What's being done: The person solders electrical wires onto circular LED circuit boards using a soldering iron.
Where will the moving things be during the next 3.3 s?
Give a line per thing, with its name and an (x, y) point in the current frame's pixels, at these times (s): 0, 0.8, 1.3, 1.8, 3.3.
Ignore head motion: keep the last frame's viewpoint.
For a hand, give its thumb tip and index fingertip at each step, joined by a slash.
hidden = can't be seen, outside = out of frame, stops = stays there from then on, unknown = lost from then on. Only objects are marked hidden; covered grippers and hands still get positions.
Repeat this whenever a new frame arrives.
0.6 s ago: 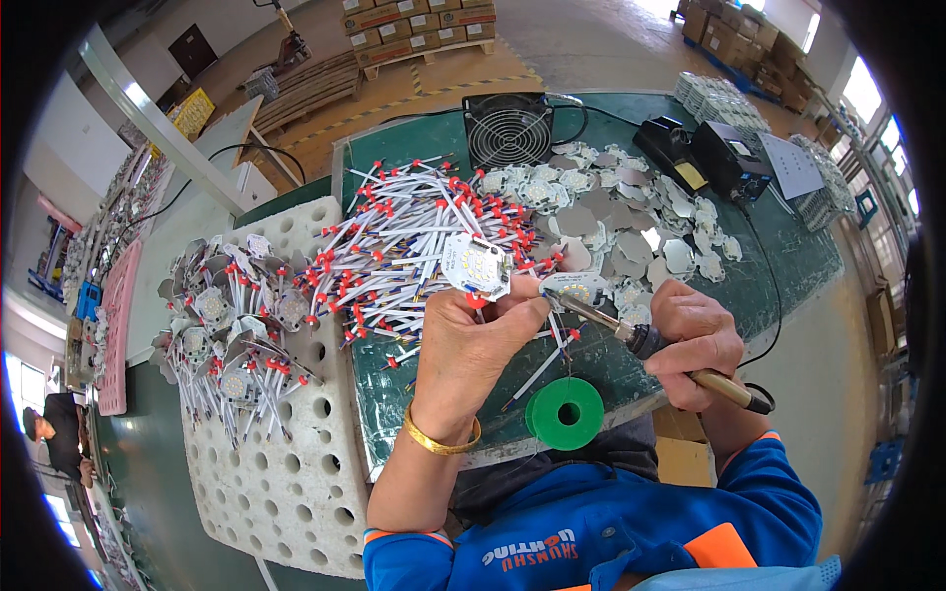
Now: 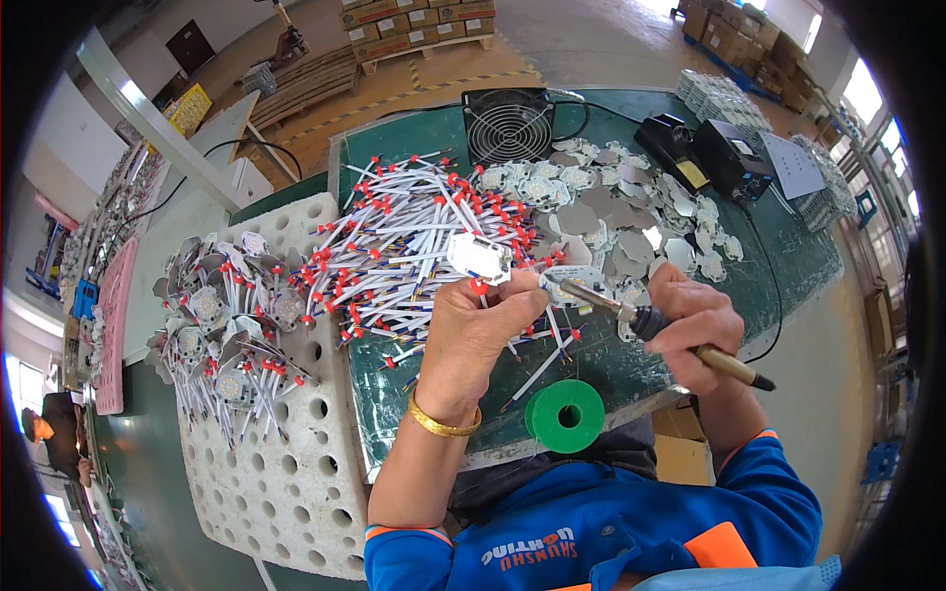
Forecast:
soldering iron: (653, 327) (631, 283) (629, 285) (663, 303) (632, 259)
round LED board with wire: (479, 259) (501, 269) (520, 276) (540, 274) hidden
round LED board with wire: (573, 284) (592, 301) (587, 294) (576, 253) hidden
round LED board: hidden hidden hidden (634, 320) (587, 276)
left hand: (539, 300)/(540, 285) (557, 297)/(564, 286) (546, 284)/(558, 312) (566, 326)/(565, 309) (522, 272)/(535, 264)
right hand: (659, 342)/(655, 343) (602, 304)/(619, 283) (599, 290)/(617, 272) (641, 322)/(655, 301) (580, 295)/(613, 257)

